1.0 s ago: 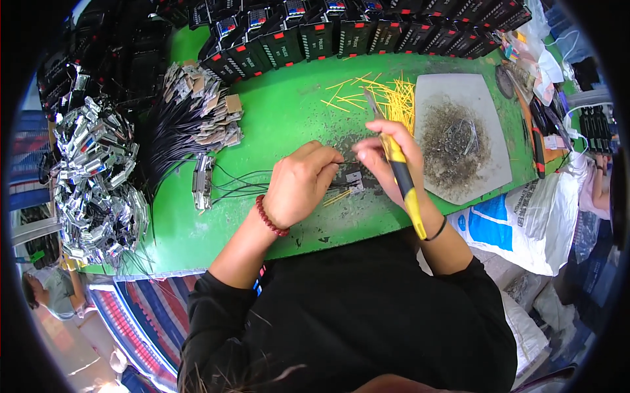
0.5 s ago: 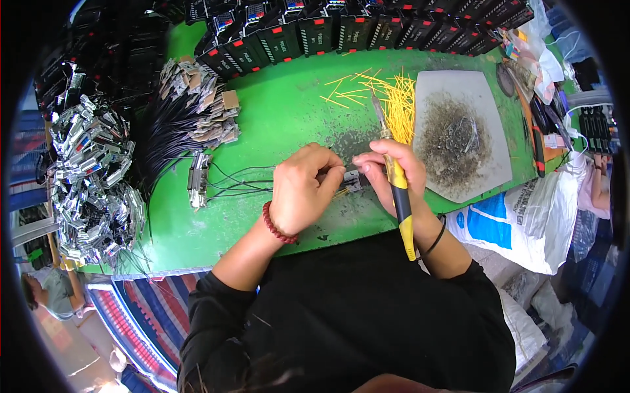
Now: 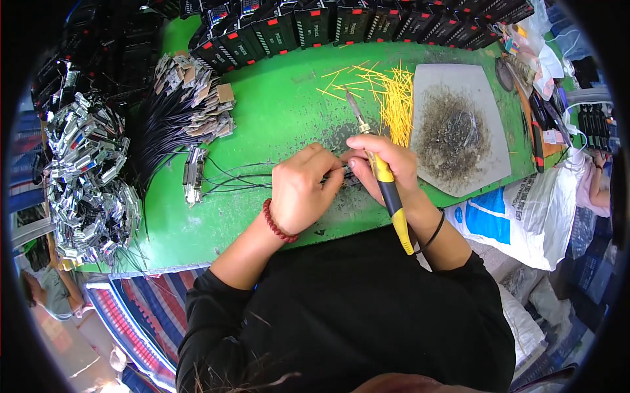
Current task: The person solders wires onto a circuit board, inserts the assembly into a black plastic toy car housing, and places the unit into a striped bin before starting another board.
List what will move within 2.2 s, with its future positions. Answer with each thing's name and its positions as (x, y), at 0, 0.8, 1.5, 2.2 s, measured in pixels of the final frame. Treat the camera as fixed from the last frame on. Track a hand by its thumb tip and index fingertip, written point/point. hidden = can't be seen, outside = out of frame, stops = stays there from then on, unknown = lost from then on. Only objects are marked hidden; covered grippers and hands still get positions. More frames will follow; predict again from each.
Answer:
yellow and black soldering iron: (384, 179) (374, 179) (472, 198) (498, 198)
black wires attached to a chrome piece: (241, 180) (242, 176) (260, 161) (266, 159)
right hand: (352, 162)/(351, 139) (359, 172)/(342, 165) (459, 187)/(448, 161) (483, 175)/(488, 174)

